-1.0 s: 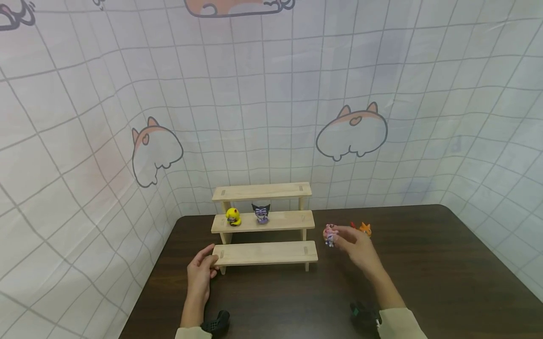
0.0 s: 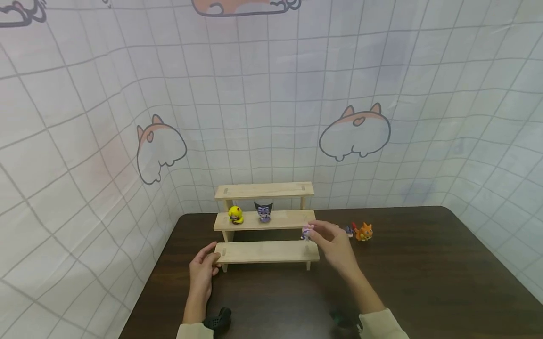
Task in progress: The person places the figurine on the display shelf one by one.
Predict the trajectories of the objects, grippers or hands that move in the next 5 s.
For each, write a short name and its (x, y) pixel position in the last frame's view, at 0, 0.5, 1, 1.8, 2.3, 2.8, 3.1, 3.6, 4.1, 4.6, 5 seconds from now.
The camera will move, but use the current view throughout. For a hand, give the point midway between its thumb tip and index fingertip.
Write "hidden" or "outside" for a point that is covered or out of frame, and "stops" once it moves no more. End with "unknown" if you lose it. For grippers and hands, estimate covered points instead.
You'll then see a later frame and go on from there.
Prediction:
small white figurine with pink bow: (307, 233) (301, 217) (294, 214) stops
right hand: (305, 225) (299, 210) (293, 206) (292, 206) (292, 206) (292, 206) (292, 205) (300, 206) (318, 220) (343, 228) (371, 223)

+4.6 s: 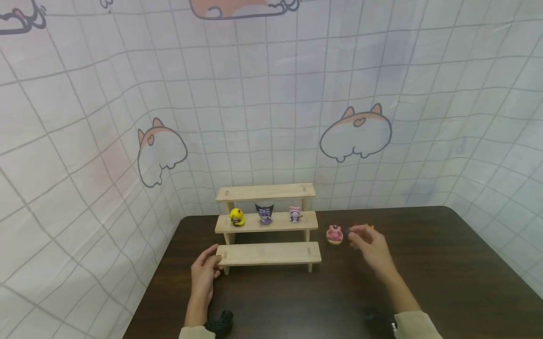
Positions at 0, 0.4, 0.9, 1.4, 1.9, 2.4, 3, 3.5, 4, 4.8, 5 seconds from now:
orange fox figurine: (370, 227) (370, 227) (370, 227) (370, 227) (365, 233) (366, 233) (366, 232) (373, 229) (369, 217) (336, 213) (321, 219)
right hand: (345, 229) (373, 224) (374, 224) (367, 227) (363, 227) (363, 228) (366, 229) (372, 225) (370, 212) (334, 210) (319, 216)

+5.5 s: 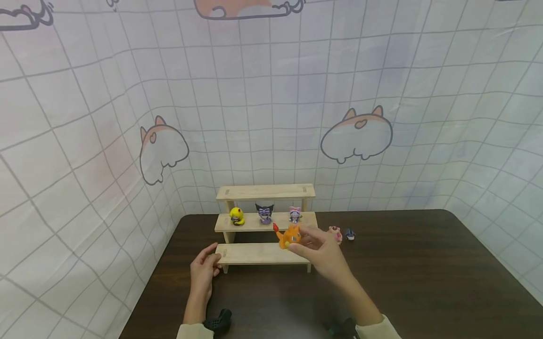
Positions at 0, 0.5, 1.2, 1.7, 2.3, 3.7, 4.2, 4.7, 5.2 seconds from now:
orange fox figurine: (289, 236) (270, 252) (253, 253) (247, 244) (242, 244) (237, 246) stops
right hand: (289, 233) (270, 248) (252, 248) (247, 240) (240, 241) (237, 244) (240, 246) (258, 250) (277, 249)

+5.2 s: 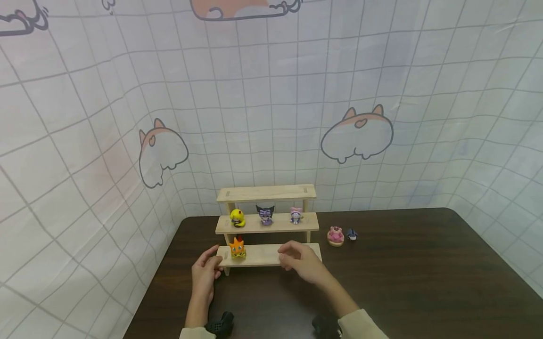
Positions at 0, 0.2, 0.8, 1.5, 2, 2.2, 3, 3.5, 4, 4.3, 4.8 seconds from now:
right hand: (278, 251) (289, 248) (340, 223) (355, 228) (353, 228) (351, 228) (346, 229) stops

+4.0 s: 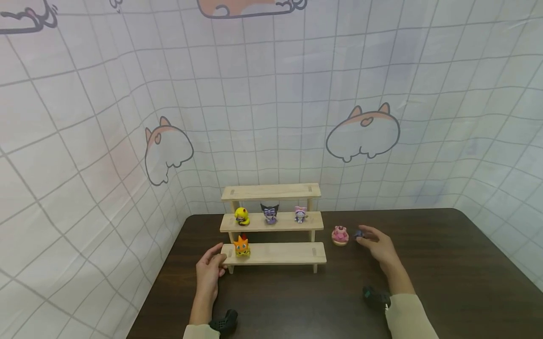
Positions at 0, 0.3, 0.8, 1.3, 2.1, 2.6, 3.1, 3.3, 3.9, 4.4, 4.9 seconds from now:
small blue-gray shark figurine: (360, 234) (360, 236) (359, 237) (357, 232) (332, 226) (306, 233) (290, 247) (286, 248) (277, 251) (273, 248) (272, 249)
right hand: (354, 230) (354, 231) (353, 232) (351, 227) (328, 222) (304, 230) (287, 242) (283, 245) (275, 246) (270, 244) (268, 244)

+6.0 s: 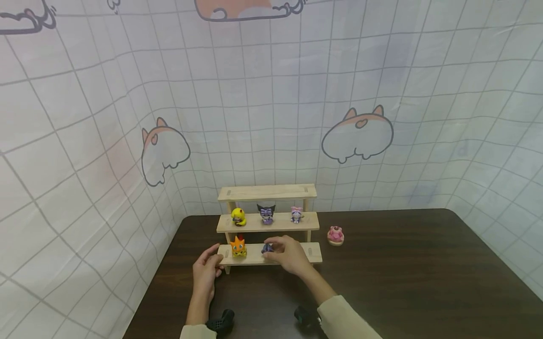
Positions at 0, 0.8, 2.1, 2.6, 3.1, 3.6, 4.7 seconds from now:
right hand: (264, 245) (270, 244) (314, 238) (338, 227) (338, 232) (337, 231) (332, 232)

